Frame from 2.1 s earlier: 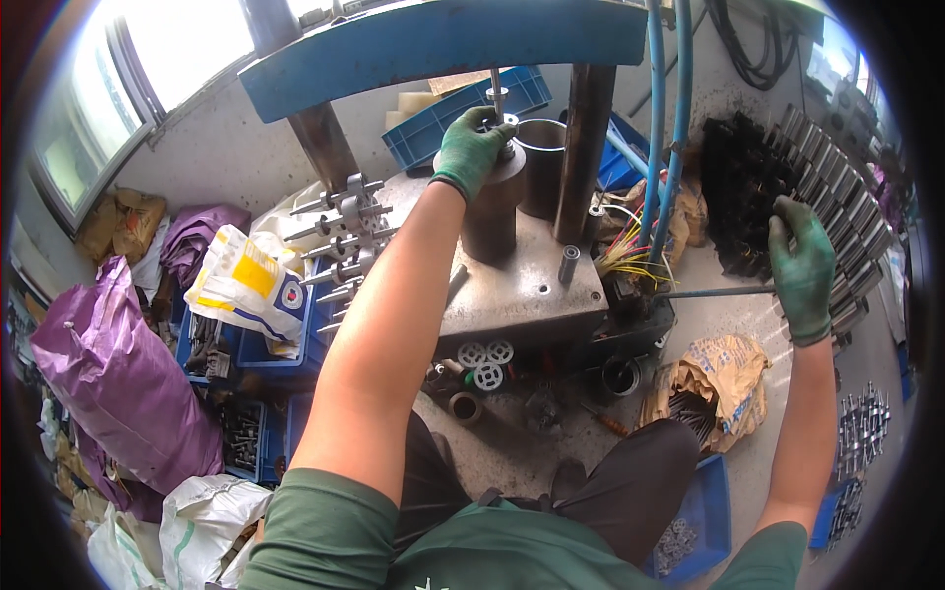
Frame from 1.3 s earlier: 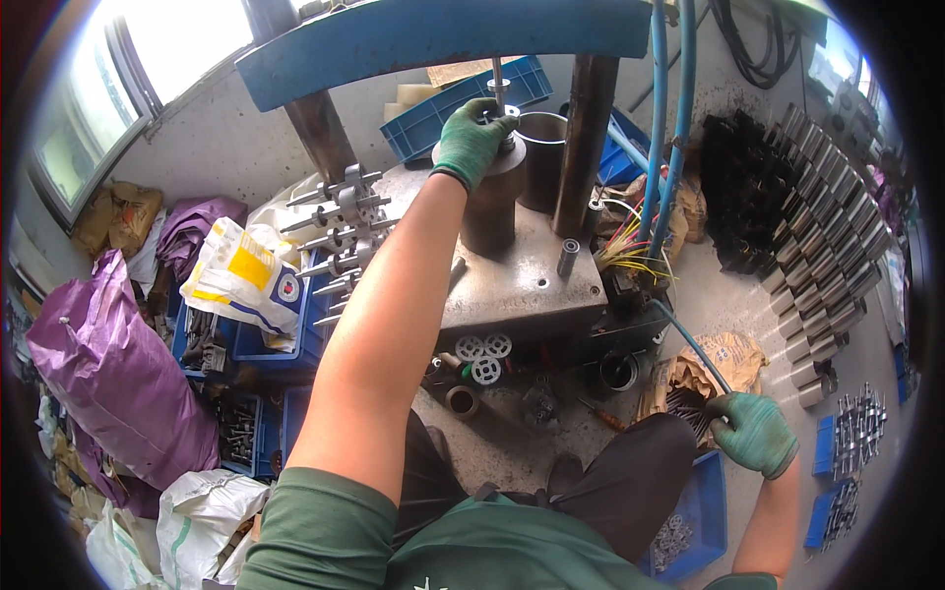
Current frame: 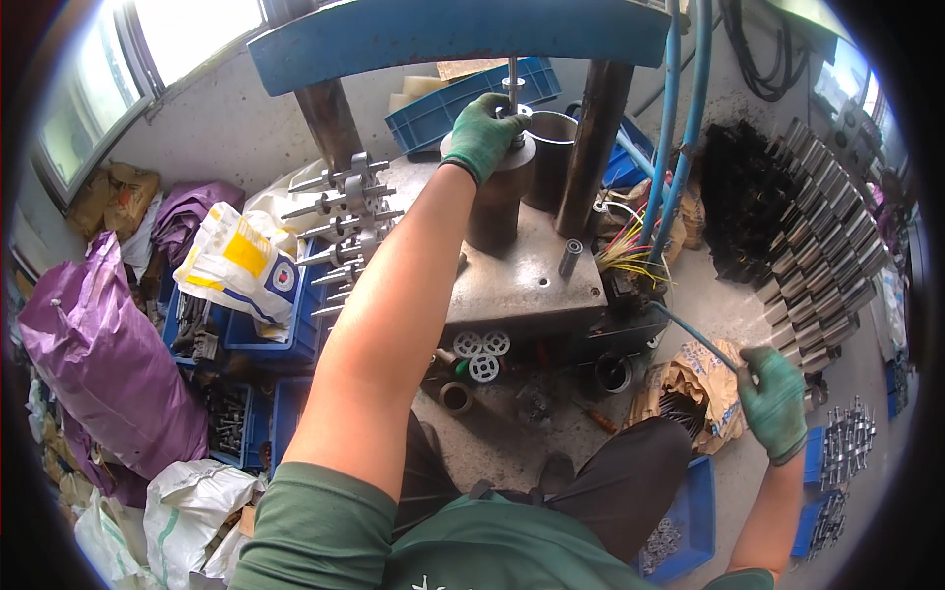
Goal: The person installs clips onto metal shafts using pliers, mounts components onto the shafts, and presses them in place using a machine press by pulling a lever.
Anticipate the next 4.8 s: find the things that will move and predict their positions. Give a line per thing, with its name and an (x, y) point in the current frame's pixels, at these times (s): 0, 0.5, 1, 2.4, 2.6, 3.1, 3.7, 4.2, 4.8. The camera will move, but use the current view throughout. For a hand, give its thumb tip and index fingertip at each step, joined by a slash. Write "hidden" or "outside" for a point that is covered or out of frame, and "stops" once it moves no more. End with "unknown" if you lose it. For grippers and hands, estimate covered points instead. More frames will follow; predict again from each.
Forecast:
press lever with ball knob: (706, 342) (723, 275) (719, 288) (725, 355) stops
metal shaft with rotor: (514, 106) (516, 108) (547, 162) outside outside hidden hidden hidden hidden
metal shaft with rotor: hidden hidden hidden hidden hidden hidden (372, 314) (406, 312) (538, 362)
small pliers: hidden hidden hidden hidden hidden hidden (538, 417) (550, 408) (600, 267)
left hand: (528, 118)/(516, 107) (534, 123)/(519, 105) (565, 195)/(550, 160) (562, 428)/(570, 396) (560, 427)/(568, 396) (507, 367)/(512, 350) (367, 309)/(375, 313) (424, 313)/(416, 303) (554, 367)/(550, 359)
right hand: (746, 367)/(745, 353) (764, 182)/(768, 173) (765, 221)/(765, 195) outside outside (726, 512)/(730, 498) (551, 427)/(539, 413) (554, 419)/(547, 405) (599, 279)/(600, 262)

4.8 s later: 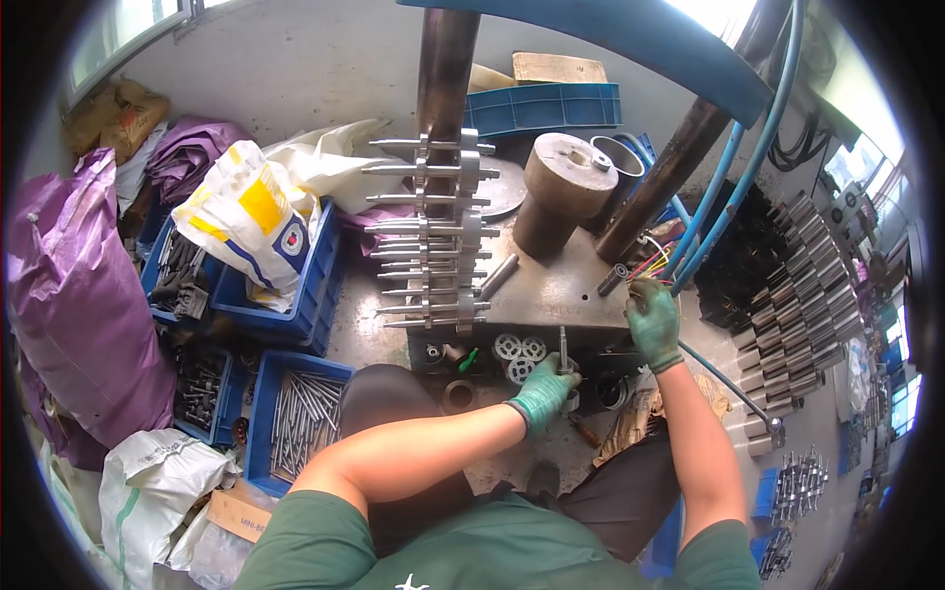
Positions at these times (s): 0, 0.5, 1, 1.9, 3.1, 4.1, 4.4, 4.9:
press lever with ball knob: (729, 386) (729, 386) (729, 386) (729, 386) (729, 386) (729, 386) (717, 369) (693, 386)
metal shaft with rotor: (564, 372) (578, 366) (580, 361) (555, 353) (580, 118) (591, 122) stops
small pliers: (633, 292) (616, 281) (627, 176) (630, 253) hidden hidden hidden hidden
left hand: (580, 378)/(576, 370) (593, 378)/(587, 373) (594, 369)/(588, 371) (571, 354)/(571, 358) (595, 135)/(586, 103) (602, 139)/(593, 110) (605, 142)/(596, 113) (608, 144)/(596, 115)
right hand: (631, 303)/(634, 288) (617, 284)/(626, 274) (621, 180)/(626, 170) (624, 252)/(625, 238) (568, 362)/(556, 351) (633, 413)/(629, 398) (722, 402)/(725, 395) (698, 464)/(697, 459)

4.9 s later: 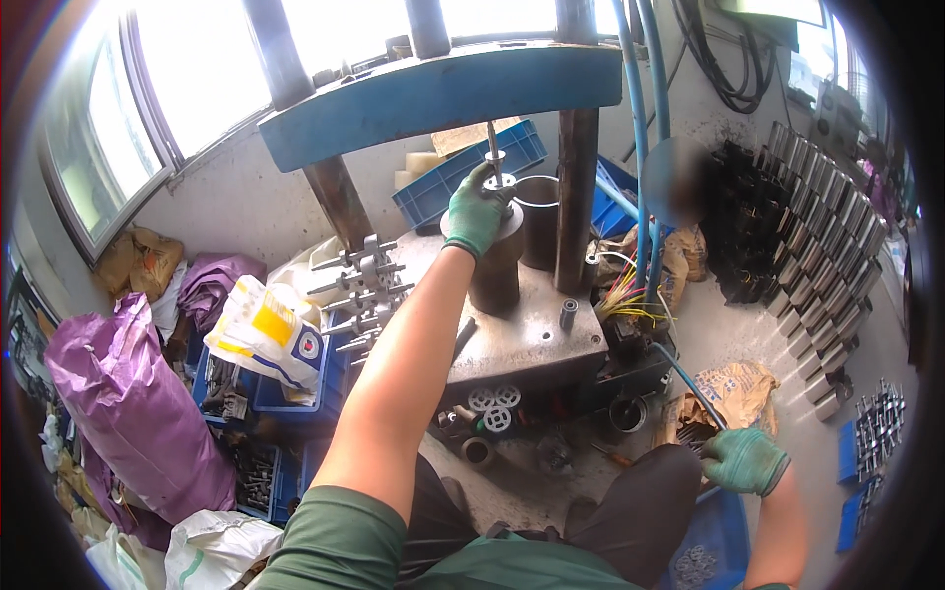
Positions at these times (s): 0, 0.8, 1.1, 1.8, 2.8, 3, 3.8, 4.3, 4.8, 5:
press lever with ball knob: (691, 386) (693, 379) (695, 379) (715, 314) (694, 383) (695, 384) (696, 382) (694, 377) (714, 320) (705, 303)
left hand: (515, 188)/(499, 165) (512, 189)/(496, 163) (516, 190)/(499, 164) (515, 187)/(500, 165) (517, 187)/(503, 176) stops
right hand: (707, 470)/(709, 464) (715, 447)/(713, 437) (718, 437)/(715, 427) (761, 224)/(763, 204) (715, 455)/(710, 442) (715, 455)/(712, 440) (717, 454)/(711, 441) (722, 441)/(717, 425) (749, 238)/(753, 223) (728, 203)/(734, 191)

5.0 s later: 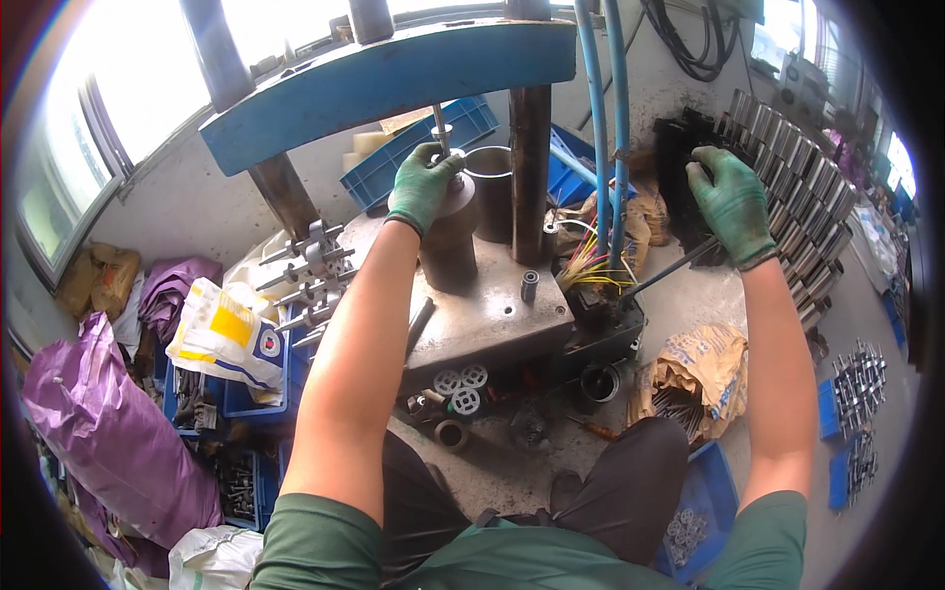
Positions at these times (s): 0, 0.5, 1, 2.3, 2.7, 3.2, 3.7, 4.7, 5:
press lever with ball knob: (672, 267) (681, 286) (696, 341) stops
metal shaft with rotor: (446, 150) (452, 172) (546, 400) hidden hidden hidden hidden hidden hidden
metal shaft with rotor: hidden hidden hidden hidden (336, 306) (332, 309) (382, 329) (482, 303) (488, 303)
small pliers: hidden hidden hidden hidden hidden hidden (544, 409) (549, 278) (550, 274)
left hand: (462, 158)/(454, 151) (474, 199)/(458, 173) (556, 428)/(553, 388) (521, 429)/(533, 410) (510, 419)/(510, 393) (319, 328)/(327, 319) (407, 337)/(394, 319) (481, 317)/(476, 291) (487, 315)/(482, 295)
right hand: (693, 164)/(699, 152) (707, 218)/(709, 208) (570, 435)/(580, 394) outside (714, 569)/(718, 560) (615, 407)/(603, 394) (547, 415)/(541, 403) (539, 284)/(545, 277) (543, 278)/(545, 273)

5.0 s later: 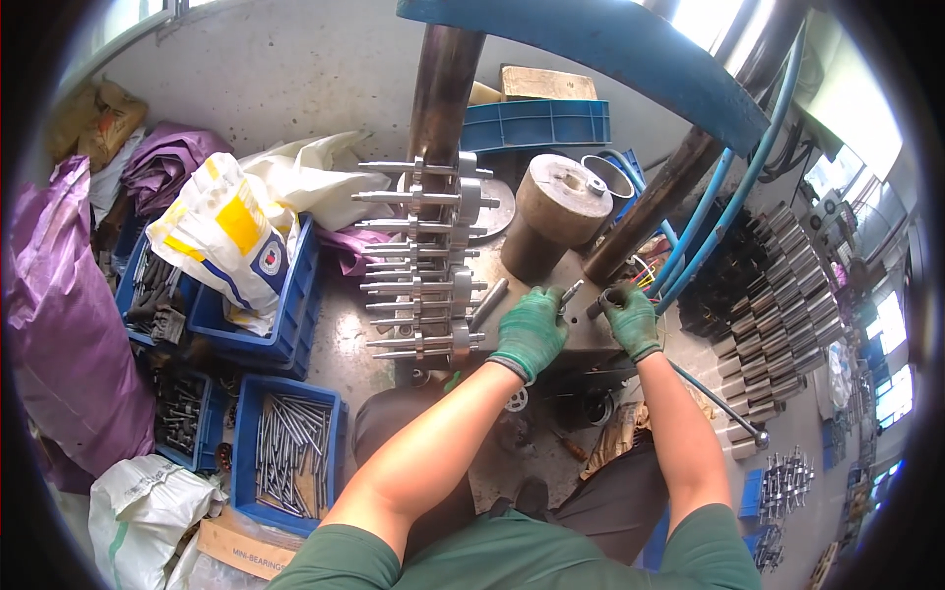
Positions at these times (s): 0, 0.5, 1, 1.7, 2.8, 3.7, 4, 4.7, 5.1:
press lever with ball knob: (715, 395) (715, 395) (715, 395) (715, 395) (715, 395) (712, 390) (709, 390) (690, 405) (695, 402)
metal shaft with rotor: (558, 307) (557, 302) (544, 304) (517, 298) (509, 299) (569, 137) (570, 139) (577, 141) (579, 141)
small pliers: (611, 299) (634, 267) (599, 190) hidden hidden hidden hidden hidden hidden
left hand: (558, 319)/(559, 298) (553, 314)/(558, 295) (542, 320)/(538, 309) (533, 324)/(524, 305) (532, 318)/(525, 299) (592, 157)/(581, 129) (590, 163)/(584, 133) (597, 163)/(587, 134) (598, 163)/(588, 134)
right hand: (605, 301)/(607, 296) (622, 267)/(626, 259) (591, 188)/(595, 176) (555, 553)/(549, 530) (627, 513)/(630, 500) (728, 422)/(724, 412) (724, 427)/(719, 411) (696, 473)/(690, 462) (707, 463)/(700, 452)

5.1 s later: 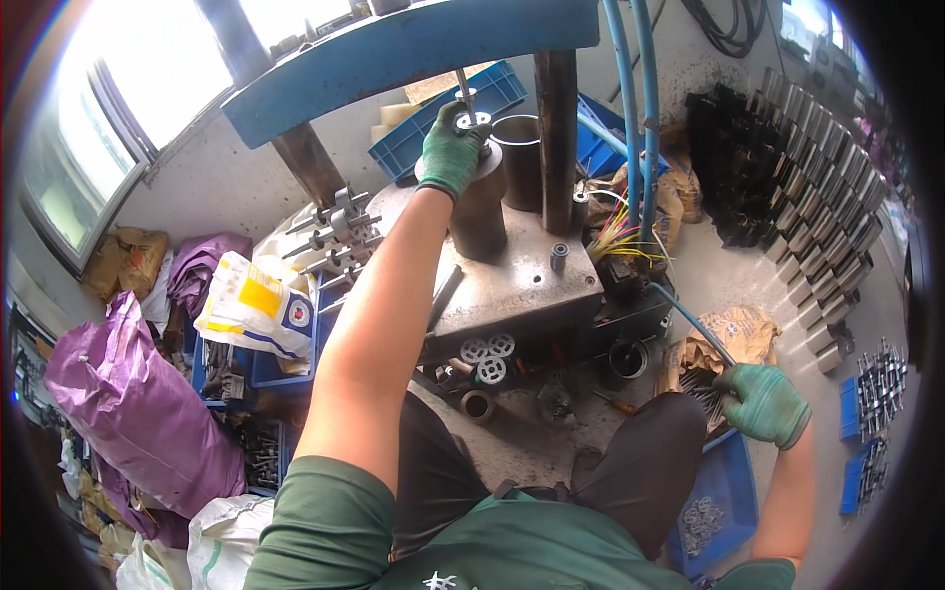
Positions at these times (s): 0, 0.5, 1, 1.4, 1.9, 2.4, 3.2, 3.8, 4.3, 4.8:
press lever with ball knob: (695, 327) (699, 310) (718, 268) (695, 330) (694, 323) (704, 325) (757, 255) (771, 313) (748, 339) (748, 339)
metal shaft with rotor: (471, 115) (469, 118) (469, 116) (470, 115) (470, 116) (476, 117) (450, 125) (532, 236) (604, 356) (778, 521)
left hand: (489, 125)/(470, 105) (486, 125)/(468, 108) (488, 123)/(469, 107) (488, 124)/(471, 112) (490, 126)/(472, 114) (497, 124)/(481, 116) (458, 127)/(456, 119) unknown
right hand: (729, 400)/(721, 387) (741, 349)/(733, 328) (755, 198)/(753, 172) (717, 414)/(712, 401) (727, 392)/(718, 378) (731, 400)/(720, 384) (744, 161)/(745, 168) (771, 205)/(770, 197) (624, 358)/(594, 360) (761, 544)/(785, 526)

